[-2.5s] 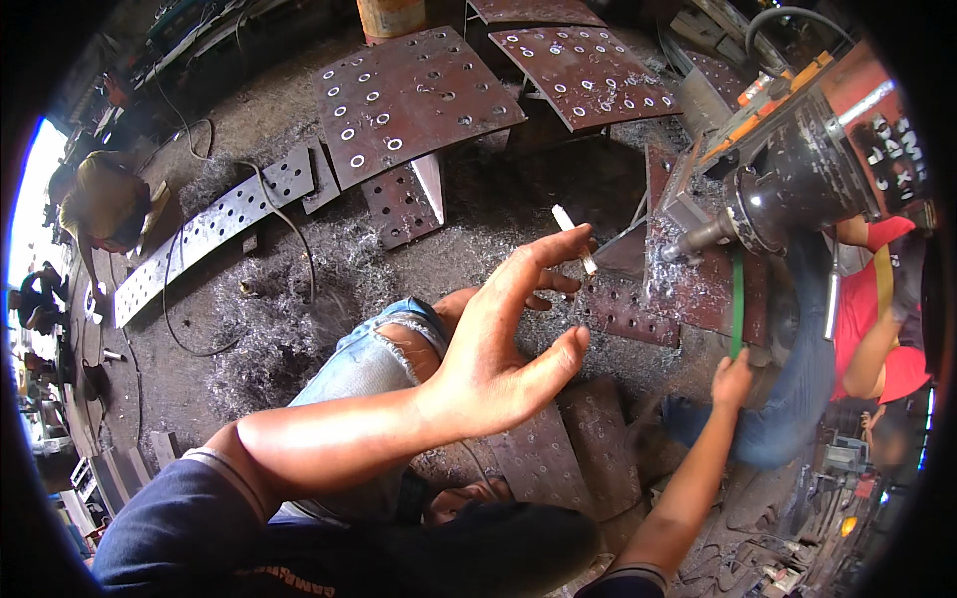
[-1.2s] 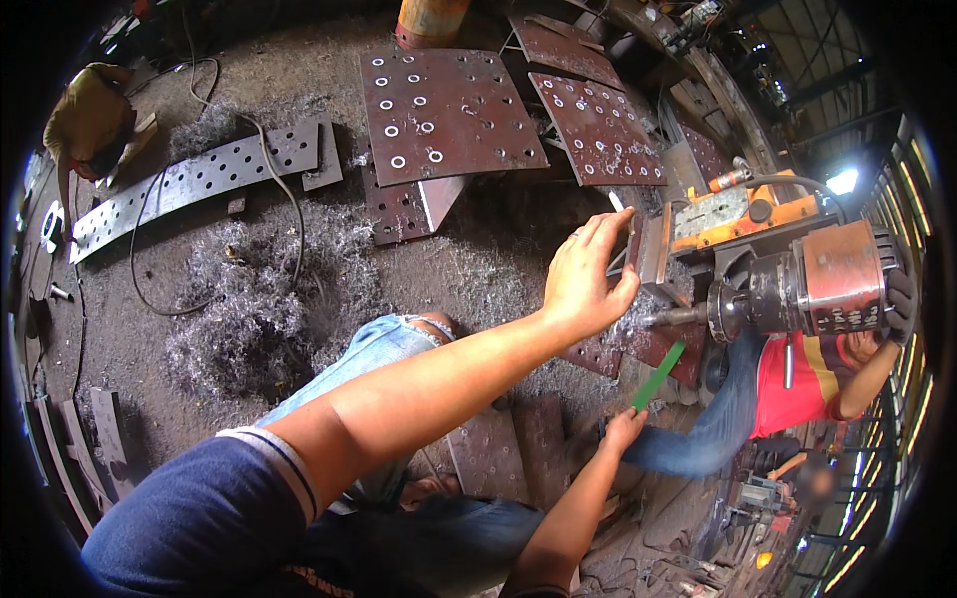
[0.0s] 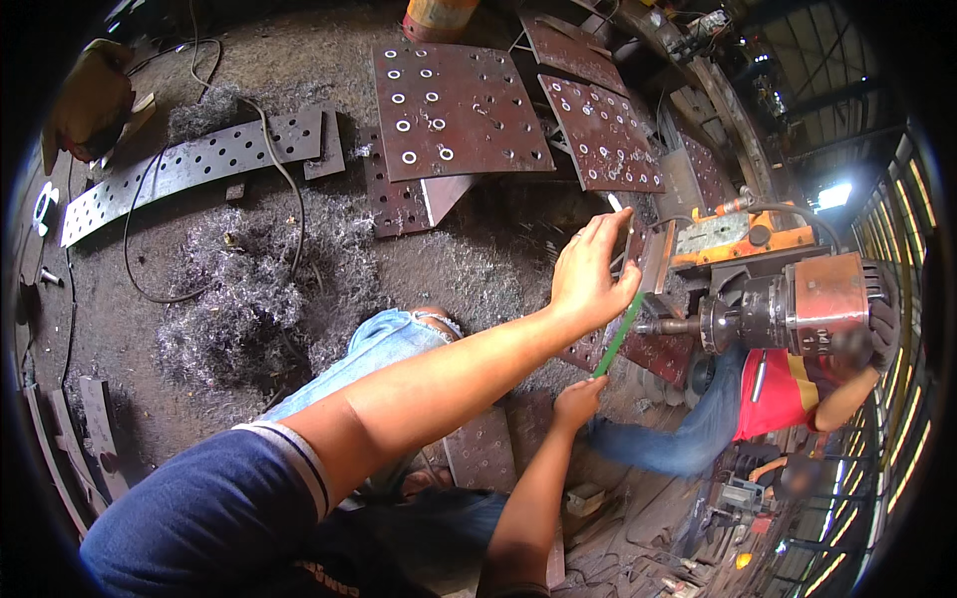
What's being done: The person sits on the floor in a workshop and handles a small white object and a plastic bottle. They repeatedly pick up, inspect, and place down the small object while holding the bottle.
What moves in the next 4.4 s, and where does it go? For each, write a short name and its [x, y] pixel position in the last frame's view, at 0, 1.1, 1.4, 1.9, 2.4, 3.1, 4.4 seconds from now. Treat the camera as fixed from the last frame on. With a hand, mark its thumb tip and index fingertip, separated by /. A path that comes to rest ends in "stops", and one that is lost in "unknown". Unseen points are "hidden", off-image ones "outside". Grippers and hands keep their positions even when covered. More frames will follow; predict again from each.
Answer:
white cigarette: [618, 208] [619, 205] [621, 208] [636, 218] [625, 210] [624, 215] [591, 273]
green plastic strip: [619, 335] [607, 336] [589, 346] [534, 387] [503, 419] stops
plastic bottle with blue cap: hidden hidden hidden hidden hidden [484, 387] [540, 411]
left hand: [629, 267]/[628, 211] [630, 261]/[628, 208] [632, 260]/[629, 208] [633, 261]/[630, 211] [633, 257]/[627, 209] [629, 259]/[626, 211] [585, 317]/[603, 273]
right hand: [586, 385]/[597, 379] [580, 383]/[587, 379] [566, 384]/[569, 380] [520, 406]/[521, 402] [503, 431]/[505, 427] [452, 391]/[487, 386] [555, 419]/[545, 402]

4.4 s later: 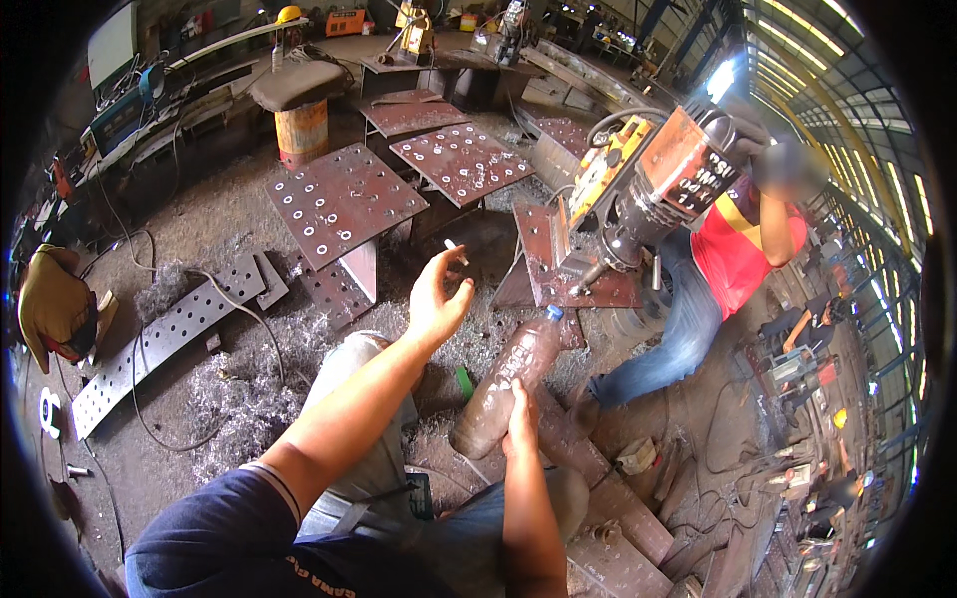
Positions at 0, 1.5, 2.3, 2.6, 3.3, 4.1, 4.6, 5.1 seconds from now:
white cigarette: [455, 251] [486, 286] [492, 287] [496, 285] [495, 280] [491, 280] [519, 181] [428, 172]
plastic bottle with blue cap: [507, 383] [511, 379] [514, 383] [518, 383] [535, 378] [532, 376] [539, 371] [526, 370]
left hand: [470, 282]/[463, 247] [491, 300]/[490, 283] [496, 305]/[495, 287] [500, 304]/[499, 285] [499, 302]/[501, 282] [496, 300]/[495, 279] [519, 216]/[521, 176] [417, 216]/[402, 150]
right hand: [519, 380]/[510, 376] [530, 365]/[515, 368] [539, 366]/[518, 372] [538, 364]/[518, 370] [557, 356]/[532, 364] [545, 363]/[543, 364] [537, 366]/[547, 363] [523, 370]/[534, 368]

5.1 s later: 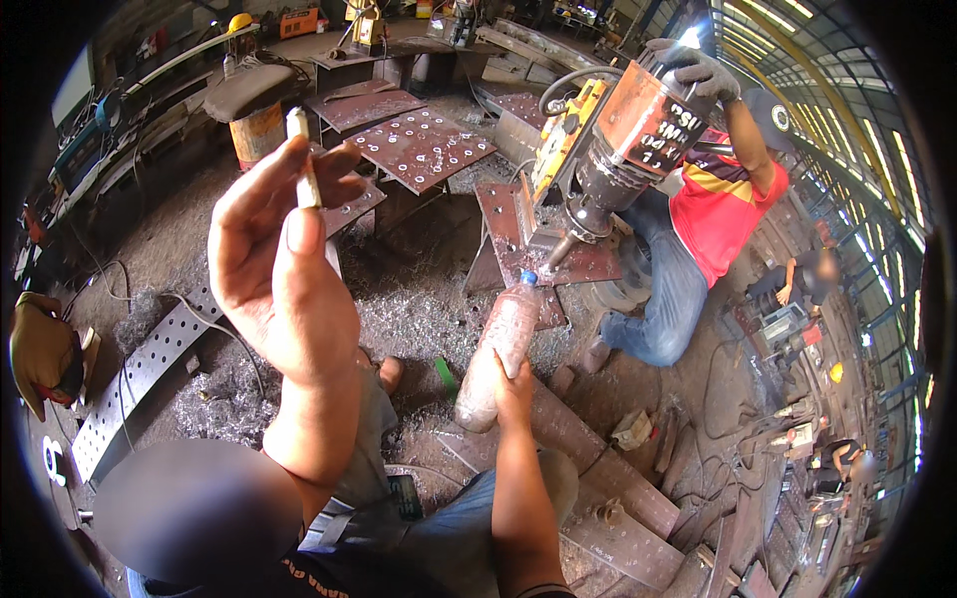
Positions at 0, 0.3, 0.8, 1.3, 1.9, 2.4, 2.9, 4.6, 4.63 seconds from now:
white cigarette: [304, 160] [330, 169] [347, 175] [386, 193] [463, 263] [521, 318] [599, 545] [615, 430] [594, 370]
plastic bottle with blue cap: [498, 354] [494, 354] [493, 364] [504, 362] [523, 338] [521, 344] [515, 342] [511, 348] [513, 335]
left hand: [290, 212]/[278, 142] [315, 245]/[309, 161] [347, 250]/[333, 165] [397, 276]/[370, 184] [461, 343]/[464, 282] [509, 393]/[530, 342] outside/[617, 571] [469, 575]/[580, 432] [484, 550]/[574, 380]
right hand: [494, 355]/[506, 351] [491, 352]/[499, 346] [503, 349]/[495, 350] [520, 345]/[497, 349] [508, 347]/[497, 352] [526, 345]/[540, 339] [509, 351]/[527, 353] [508, 355]/[493, 359] [506, 353]/[491, 358]

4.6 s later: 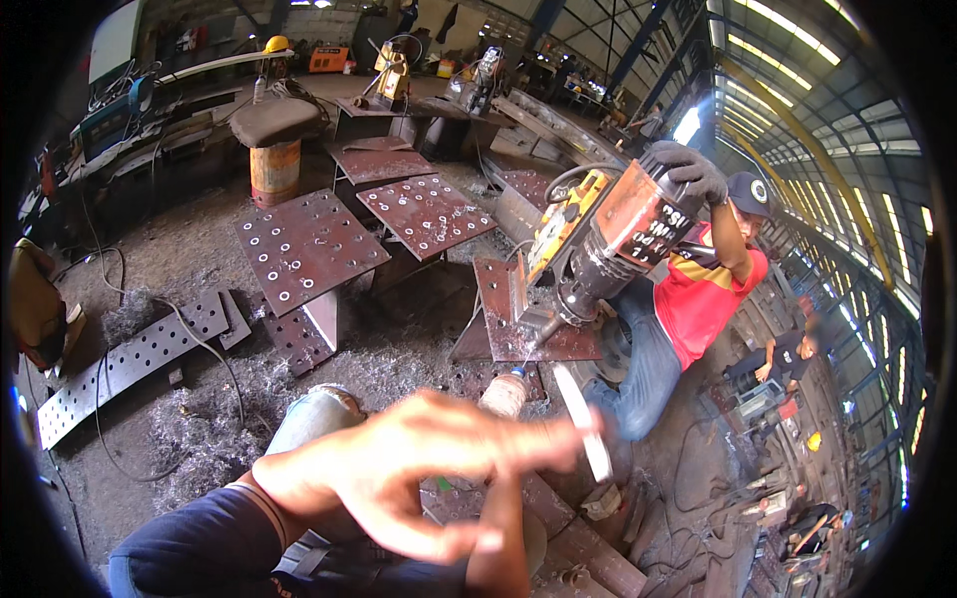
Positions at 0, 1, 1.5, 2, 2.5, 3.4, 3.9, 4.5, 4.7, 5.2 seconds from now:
white cigarette: [583, 423] [302, 228] [306, 233] [310, 237] [329, 242] [340, 248] [342, 249] [340, 248] [338, 249] [348, 249]
plastic bottle with blue cap: [501, 402] [486, 418] [482, 422] [472, 428] [484, 426] [499, 420] [491, 416] [480, 427] [480, 428] [489, 427]
left hand: [493, 553]/[568, 429] [273, 313]/[279, 211] [266, 320]/[281, 213] [261, 325]/[285, 214] [276, 321]/[301, 221] [281, 331]/[313, 225] [275, 343]/[318, 223] [267, 329]/[356, 271] [265, 339]/[332, 243] [283, 331]/[358, 260]
right hand: [493, 418]/[477, 421] [481, 417]/[499, 420] [488, 415]/[492, 414] [491, 414]/[471, 413] [504, 410]/[484, 410] [503, 418]/[512, 418] [490, 415]/[504, 418] [499, 416]/[488, 415] [504, 414]/[482, 412] [510, 412]/[490, 413]

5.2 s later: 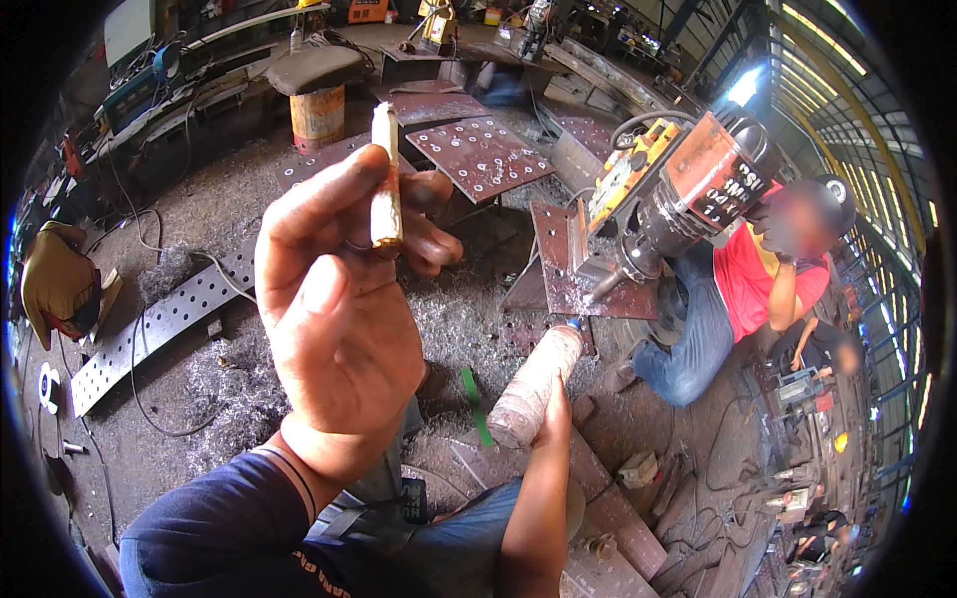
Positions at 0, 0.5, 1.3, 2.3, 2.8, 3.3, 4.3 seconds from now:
white cigarette: [386, 175] [384, 179] [436, 143] [421, 220] [433, 224] stops
left hand: [293, 290]/[399, 191] [290, 293]/[401, 199] [393, 166]/[416, 136] [417, 221]/[420, 222] [433, 225]/[428, 227] [436, 227]/[432, 226] [439, 224]/[436, 226]
right hand: [559, 372]/[537, 370] [560, 373]/[539, 370] [540, 373]/[556, 374] [541, 370]/[556, 374] [542, 376]/[552, 375] [547, 374]/[537, 379] [556, 369]/[545, 385]

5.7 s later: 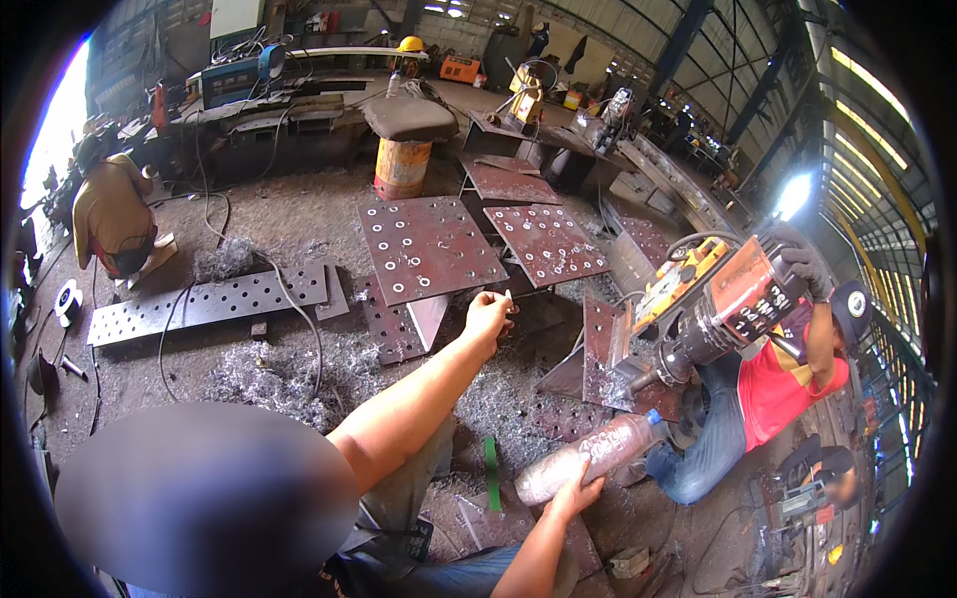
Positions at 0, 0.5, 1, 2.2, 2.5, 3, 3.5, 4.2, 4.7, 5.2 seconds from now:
plastic bottle with blue cap: [589, 457] [556, 463] [552, 465] [572, 455] [576, 454] [568, 451] [559, 456] [550, 464] [551, 465] [560, 463]
right hand: [587, 457]/[595, 462] [575, 454]/[565, 456] [577, 454]/[560, 457] [572, 455]/[585, 457] [569, 454]/[585, 458] [562, 451]/[578, 455] [571, 452]/[571, 452] [577, 453]/[557, 455] [578, 453]/[556, 458] [585, 455]/[565, 457]

